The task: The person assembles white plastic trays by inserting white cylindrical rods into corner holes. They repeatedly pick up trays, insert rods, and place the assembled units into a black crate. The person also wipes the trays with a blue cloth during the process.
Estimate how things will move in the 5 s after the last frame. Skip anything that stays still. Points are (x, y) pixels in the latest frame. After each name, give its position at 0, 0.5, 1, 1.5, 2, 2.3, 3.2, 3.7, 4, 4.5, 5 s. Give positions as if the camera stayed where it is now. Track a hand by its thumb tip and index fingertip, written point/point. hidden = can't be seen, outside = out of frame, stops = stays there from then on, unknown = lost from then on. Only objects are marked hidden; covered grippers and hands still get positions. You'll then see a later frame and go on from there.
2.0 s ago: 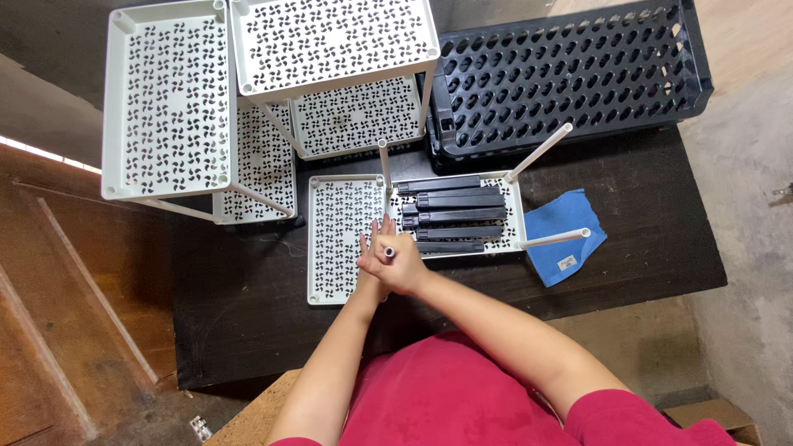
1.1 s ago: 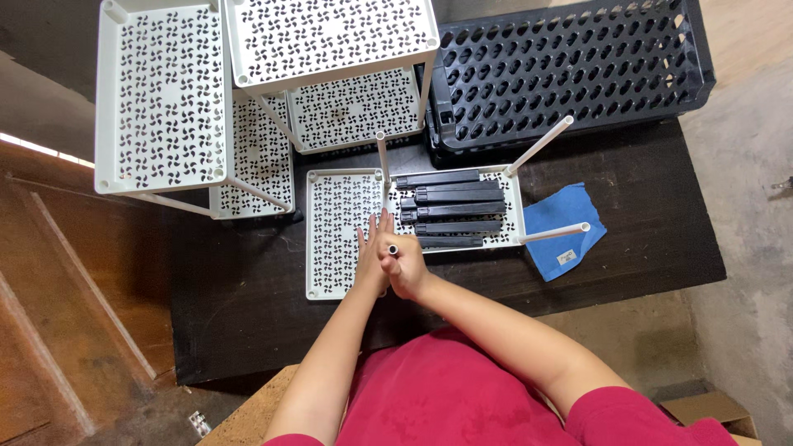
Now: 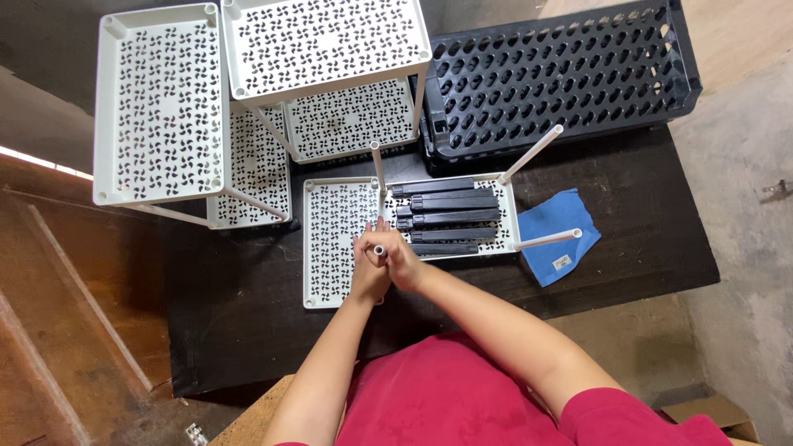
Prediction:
white plastic rod: (380, 251) (387, 235) (466, 230) (449, 236) (450, 234) (480, 230) (520, 129) (534, 140) stops
small bunch of black plastic bars: (452, 202) (452, 202) (452, 202) (452, 202) (452, 202) (452, 202) (452, 202) (452, 202) (452, 202) (446, 213) (466, 172)
left hand: (401, 250)/(389, 225) (402, 259)/(391, 231) (398, 253)/(385, 225) (400, 250)/(396, 235) (395, 241)/(392, 233) (414, 237)/(411, 226) (471, 137)/(461, 134) (481, 209)/(463, 168) (446, 260)/(445, 195) (431, 241)/(433, 208) (447, 204)/(435, 173)
right hand: (393, 246)/(369, 258) (397, 233)/(384, 246) (506, 198)/(500, 197) (497, 226)/(494, 226) (493, 229)/(495, 223) (528, 236)/(546, 219) (563, 135)/(572, 126) (601, 168)/(605, 156) (492, 235)/(496, 200) (449, 260)/(446, 219) (465, 238)/(472, 186)

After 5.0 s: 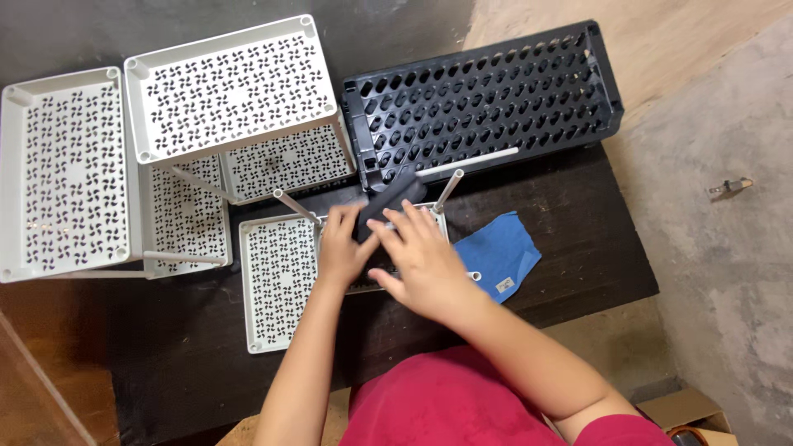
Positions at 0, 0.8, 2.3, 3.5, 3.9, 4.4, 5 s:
white perforated tray: (384, 250) (384, 250) (384, 250) (415, 249) stops
small bunch of black plastic bars: (390, 202) (411, 128) (413, 138) stops
large bunch of black plastic bars: (388, 265) (388, 265) (383, 258) (421, 256) (420, 259) (419, 260) (425, 118)
left hand: (377, 234)/(362, 205) (416, 153)/(388, 133) (376, 284)/(371, 240) (408, 293)/(412, 236) (408, 297)/(410, 239) (407, 291)/(402, 244) (438, 161)/(397, 130)
right hand: (381, 272)/(379, 222) (468, 163)/(450, 160) (391, 283)/(386, 252) (426, 268)/(432, 238) (426, 265)/(444, 229) (448, 251)/(459, 249) (452, 160)/(425, 152)

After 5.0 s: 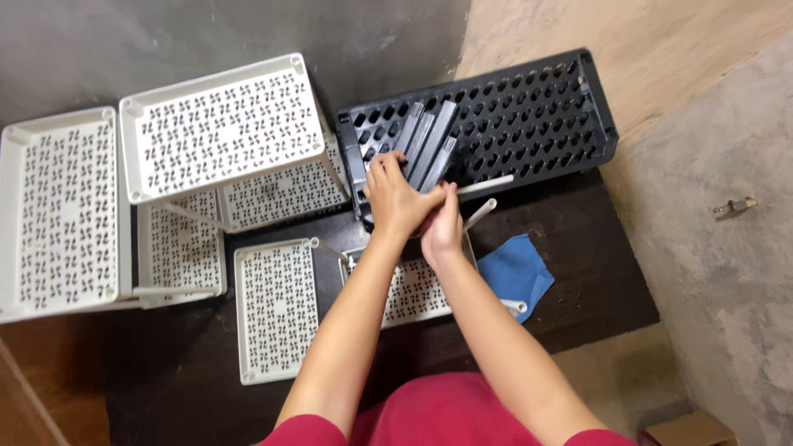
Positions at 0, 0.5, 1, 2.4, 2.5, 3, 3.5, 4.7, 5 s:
white plastic rod: (477, 216) (477, 216) (477, 216) (477, 216) (477, 216) (477, 216) (477, 216) (488, 215) (496, 222)
large bunch of black plastic bars: (426, 147) (432, 145) (440, 149) (460, 170) stops
black plastic bar: hidden hidden hidden (397, 184) (387, 177) (363, 167) (378, 148) (387, 149) (387, 149)
left hand: (439, 191)/(398, 161) (435, 184)/(413, 140) (435, 183)/(419, 151) (427, 251)/(422, 229) (425, 240)/(417, 217) (411, 191)/(390, 167) (405, 196)/(396, 171) (473, 267)/(454, 232) (470, 268)/(455, 232)
right hand: (453, 188)/(427, 180) (451, 184)/(424, 178) (462, 178)/(449, 175) (454, 314)/(449, 311) (462, 315)/(457, 313) (489, 317)/(489, 315) (507, 306)/(492, 286) (461, 211)/(469, 230) (470, 216)/(468, 228)

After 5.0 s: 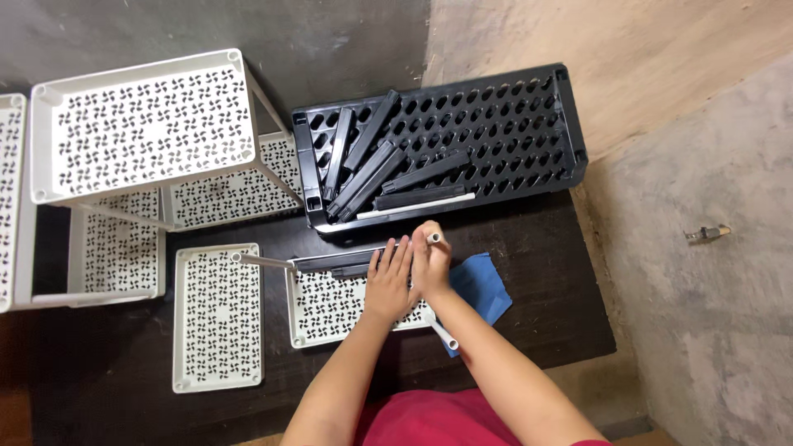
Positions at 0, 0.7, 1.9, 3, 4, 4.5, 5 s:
white plastic rod: (432, 242) (431, 242) (422, 224) (423, 214) (503, 174) (504, 149) (495, 121)
black plastic bar: (359, 271) (359, 271) (359, 271) (359, 271) (359, 271) (394, 260) (387, 261)
left hand: (422, 282)/(409, 243) (421, 281)/(409, 243) (425, 276)/(407, 241) (425, 274)/(408, 237) (414, 270)/(410, 242) (391, 276)/(387, 255) (392, 277)/(390, 255)
right hand: (418, 230)/(417, 242) (409, 232)/(417, 243) (404, 236)/(415, 247) (437, 199)/(432, 229) (531, 198)/(529, 192) (513, 178)/(521, 179) (496, 154)/(503, 156)

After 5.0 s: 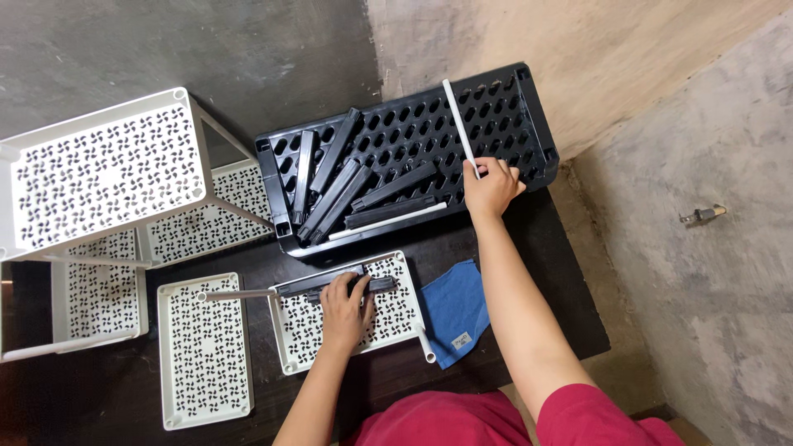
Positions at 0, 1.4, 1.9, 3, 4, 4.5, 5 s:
white plastic rod: (388, 221) (388, 221) (387, 226) (384, 223) (440, 153) (425, 157) (429, 165)
white plastic rod: (462, 130) (425, 169) stops
black plastic bar: (354, 289) (340, 161) (331, 170) stops
left hand: (370, 297)/(366, 276) (326, 194)/(315, 179) (352, 232)/(334, 219) (336, 247)/(318, 239) (405, 217)/(406, 182) (393, 228)/(391, 203) (416, 338)/(411, 295)
right hand: (467, 163)/(474, 164) (373, 179)/(375, 161) (425, 213)/(424, 203) (431, 213)/(438, 198) (476, 179)/(476, 168) (456, 183)/(459, 170) (438, 332)/(411, 316)

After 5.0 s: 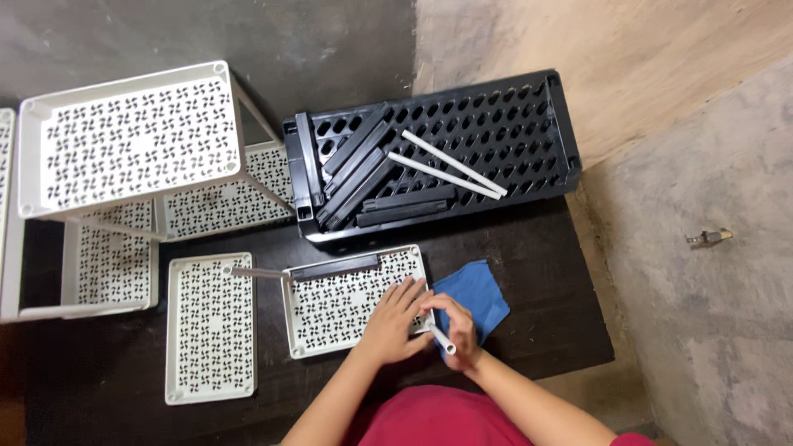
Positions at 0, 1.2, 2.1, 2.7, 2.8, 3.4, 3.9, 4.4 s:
white plastic rod: (441, 338) (441, 326) (431, 340) (431, 345) (432, 339) (434, 332) (435, 329) (507, 222)
left hand: (427, 333)/(427, 289) (430, 327)/(435, 285) (434, 332)/(428, 287) (428, 332)/(429, 288) (431, 331)/(429, 286) (433, 329)/(429, 284) (435, 328)/(431, 299) (446, 334)/(444, 288)
right hand: (456, 324)/(427, 308) (414, 326)/(426, 333) (429, 341)/(443, 339) (444, 346)/(444, 352) (444, 333)/(453, 342) (442, 328)/(438, 331) (447, 326)/(433, 323) (560, 198)/(554, 193)

